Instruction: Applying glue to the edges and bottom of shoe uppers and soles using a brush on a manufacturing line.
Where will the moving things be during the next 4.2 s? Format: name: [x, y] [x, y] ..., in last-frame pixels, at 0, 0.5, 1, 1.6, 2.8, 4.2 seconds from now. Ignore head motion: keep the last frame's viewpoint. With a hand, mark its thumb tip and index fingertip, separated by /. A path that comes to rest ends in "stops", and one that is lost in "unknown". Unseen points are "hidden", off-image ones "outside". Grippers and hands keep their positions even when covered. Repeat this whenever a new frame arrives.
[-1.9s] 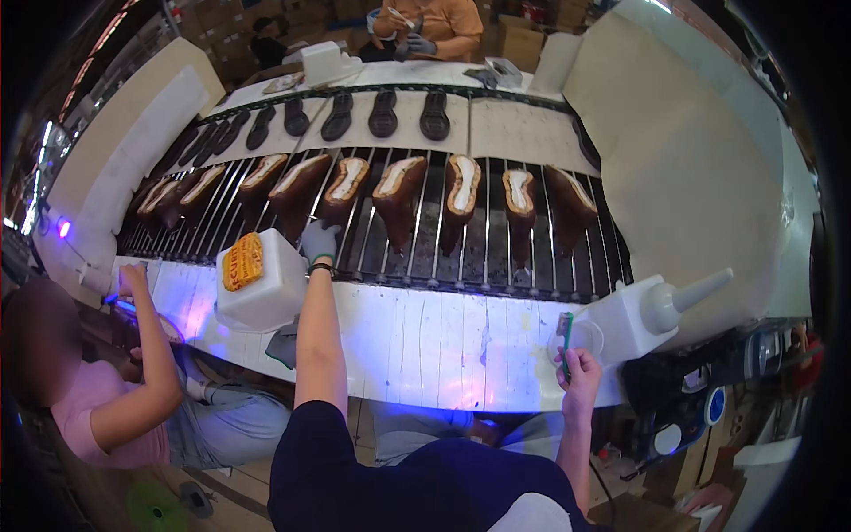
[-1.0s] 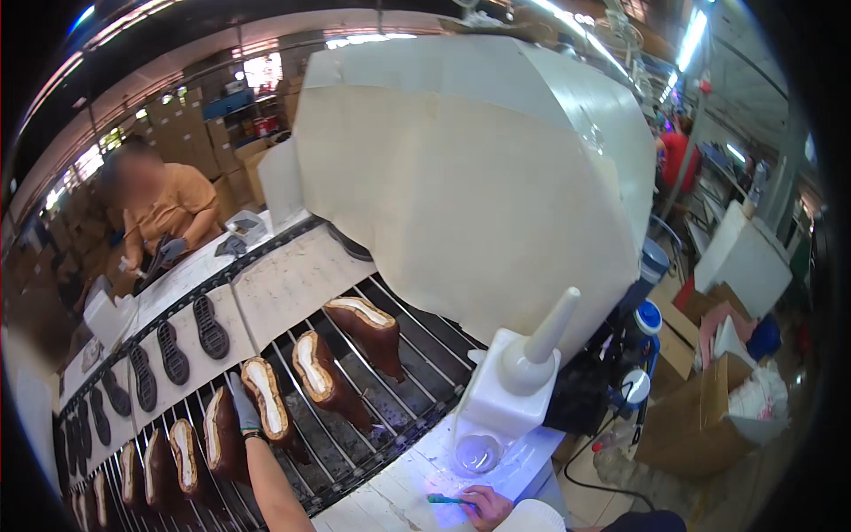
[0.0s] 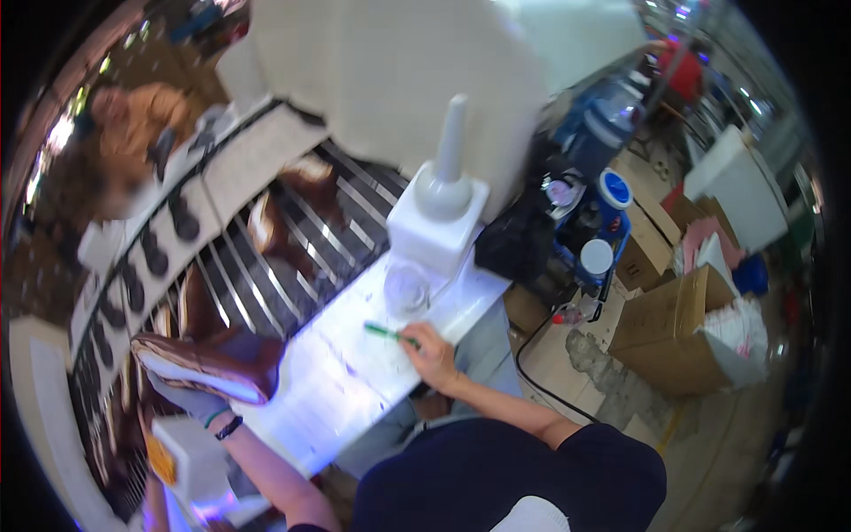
green toothbrush: [391, 334] [424, 288] [421, 283] [361, 347] [357, 341] [289, 392]
brown ankle boot upper: [213, 367] [291, 405] [314, 425] [361, 404] [365, 403] [325, 382]
left hand: [155, 368]/[155, 348] [305, 401]/[293, 400] [339, 414]/[312, 412] [359, 408]/[360, 382] [381, 394]/[343, 410] [350, 430]/[331, 367]
right hand: [402, 344]/[403, 336] [439, 296]/[446, 288] [436, 290]/[440, 291] [385, 352]/[379, 346] [374, 343]/[382, 342] [304, 382]/[301, 372]

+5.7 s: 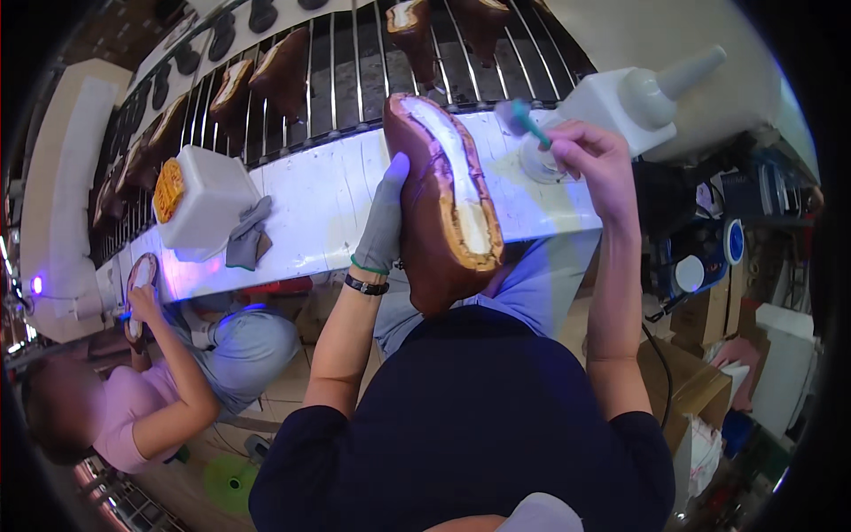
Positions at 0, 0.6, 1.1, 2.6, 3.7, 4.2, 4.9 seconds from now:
green toothbrush: [531, 125] [483, 164] [444, 66] [520, 248] [467, 197] [485, 159] [485, 176]
brown ankle boot upper: [443, 202] [444, 202] [457, 210] [456, 231] [435, 256] [369, 199] [382, 197]
left hand: [398, 158]/[433, 158] [402, 156]/[423, 147] [454, 198]/[443, 166] [440, 159]/[469, 178] [487, 258]/[508, 230] [350, 159]/[349, 166] [366, 168]/[358, 177]
right hand: [552, 150]/[546, 141] [508, 170]/[509, 161] [481, 76]/[488, 78] [541, 246]/[533, 227] [499, 188]/[491, 174] [480, 182]/[464, 193] [475, 195]/[468, 215]

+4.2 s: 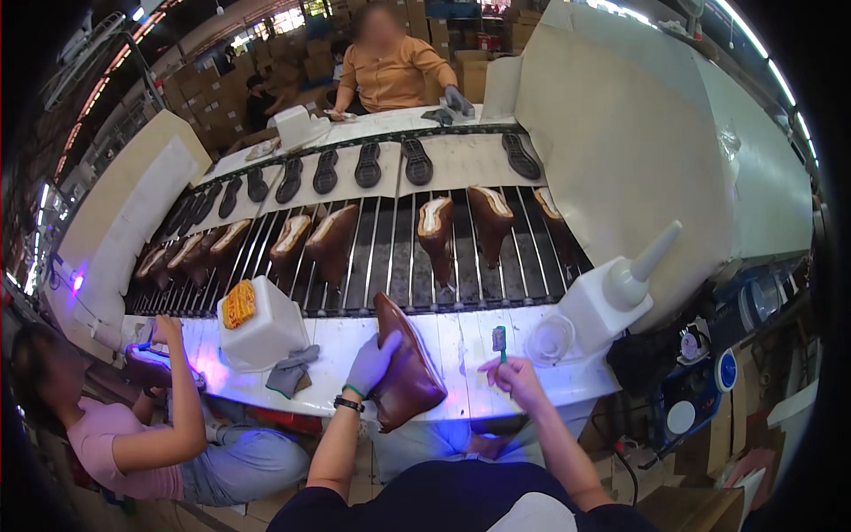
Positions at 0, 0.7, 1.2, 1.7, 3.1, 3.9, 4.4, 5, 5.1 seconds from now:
brown ankle boot upper: [404, 368] [415, 368] [414, 368] [414, 369] [416, 367] [417, 368] [417, 367] [420, 362] [421, 359]
left hand: [396, 333]/[392, 338] [407, 344]/[398, 348] [408, 343]/[397, 349] [407, 344]/[396, 350] [408, 344]/[400, 347] [409, 345]/[400, 347] [408, 345]/[400, 348] [422, 390]/[387, 356] [434, 410]/[396, 367]
right hand: [495, 365]/[482, 373] [491, 376]/[482, 391] [490, 374]/[483, 386] [488, 376]/[482, 386] [489, 377]/[483, 369] stops

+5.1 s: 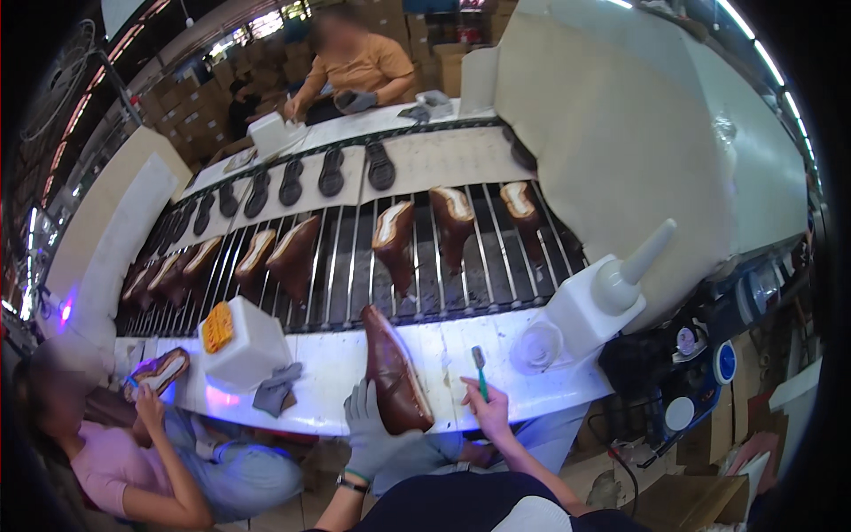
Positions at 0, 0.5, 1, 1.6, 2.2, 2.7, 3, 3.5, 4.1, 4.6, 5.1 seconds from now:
green toothbrush: [481, 372] [485, 371] [490, 368] [492, 370] [492, 374] [491, 375] [485, 377] [488, 381] [468, 385] [506, 363] [544, 352]
brown ankle boot upper: [395, 375] [378, 366] [331, 361] [328, 249] [331, 243] [327, 238] [325, 251] stops
brown ankle boot upper: [452, 222] [452, 222] [452, 222] [452, 222] [452, 222] [452, 222] [452, 222] [452, 222] [444, 230] [412, 220] [366, 378]
left hand: [413, 426]/[371, 384] [386, 420]/[351, 378] [333, 387]/[318, 378] [336, 266]/[317, 272] [340, 262]/[320, 271] [334, 261]/[305, 257] [328, 279]/[306, 268] [414, 214]/[424, 215] [420, 203]/[430, 208] [337, 213]/[361, 211] [394, 377]/[377, 357]
right hand: [469, 389]/[463, 380] [471, 387]/[465, 380] [477, 385]/[470, 379] [479, 387]/[472, 381] [479, 390]/[473, 384] [479, 390]/[472, 385] [474, 391]/[467, 386] [497, 398]/[495, 381] [478, 397]/[483, 376] [507, 379]/[514, 370] [555, 366]/[561, 361]

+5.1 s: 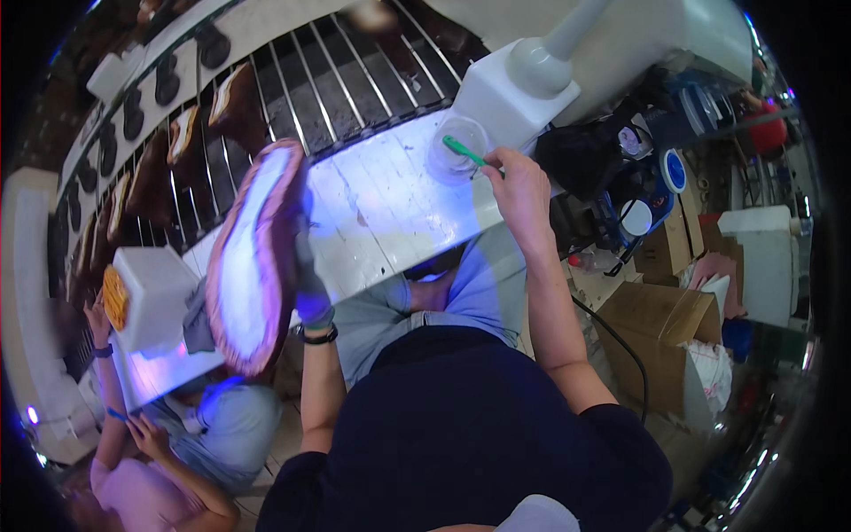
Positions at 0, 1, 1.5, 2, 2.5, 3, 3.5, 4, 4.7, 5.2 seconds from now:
green toothbrush: [468, 154] [480, 150] [381, 277] [389, 185] [400, 205] [397, 215] [411, 240] [384, 217] [348, 186] [353, 157]
brown ankle boot upper: [259, 255] [341, 260] [370, 256] [370, 257] [363, 258] [360, 258] [349, 268] [358, 265] [333, 216] [328, 180]
left hand: [302, 239]/[276, 226] [335, 270]/[343, 240] [370, 266]/[394, 250] [374, 257]/[348, 236] [397, 247]/[344, 256] [390, 238]/[348, 238] [374, 237]/[335, 225] [386, 244]/[360, 208] [374, 264]/[371, 182] [343, 208]/[363, 160]
right hand: [486, 168]/[492, 162] [482, 158]/[475, 154] [409, 277]/[399, 263] [411, 199]/[413, 193] [422, 207]/[420, 208] [422, 230]/[418, 224] [434, 239]/[427, 236] [418, 237]/[413, 230] [392, 185]/[385, 170] [385, 139]/[383, 127]

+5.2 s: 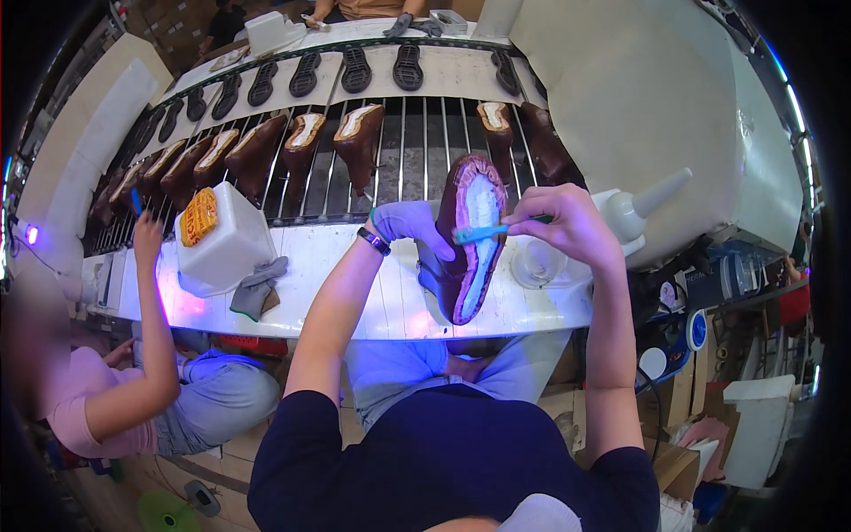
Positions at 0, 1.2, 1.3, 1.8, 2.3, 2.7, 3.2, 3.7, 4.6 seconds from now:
green toothbrush: [487, 231] [550, 272] [545, 252] [487, 301] [459, 250] [475, 272] [468, 266] [490, 302] [495, 279]
brown ankle boot upper: [468, 238] [444, 325] [455, 332] [463, 333] [462, 333] [461, 333] [461, 334] [461, 335] [467, 321]
left hand: [448, 265]/[476, 237] [415, 289]/[447, 292] [434, 294]/[454, 300] [444, 294]/[460, 298] [447, 294]/[459, 296] [449, 295]/[461, 300] [446, 295]/[461, 301] [447, 297]/[460, 301] [446, 277]/[464, 282]
right hand: [515, 230]/[516, 221] [556, 278]/[544, 277] [551, 268]/[540, 260] [504, 308]/[505, 306] [473, 257]/[478, 256] [490, 273]/[494, 275] [485, 269]/[490, 269] [505, 301]/[507, 299] [516, 290]/[515, 289]

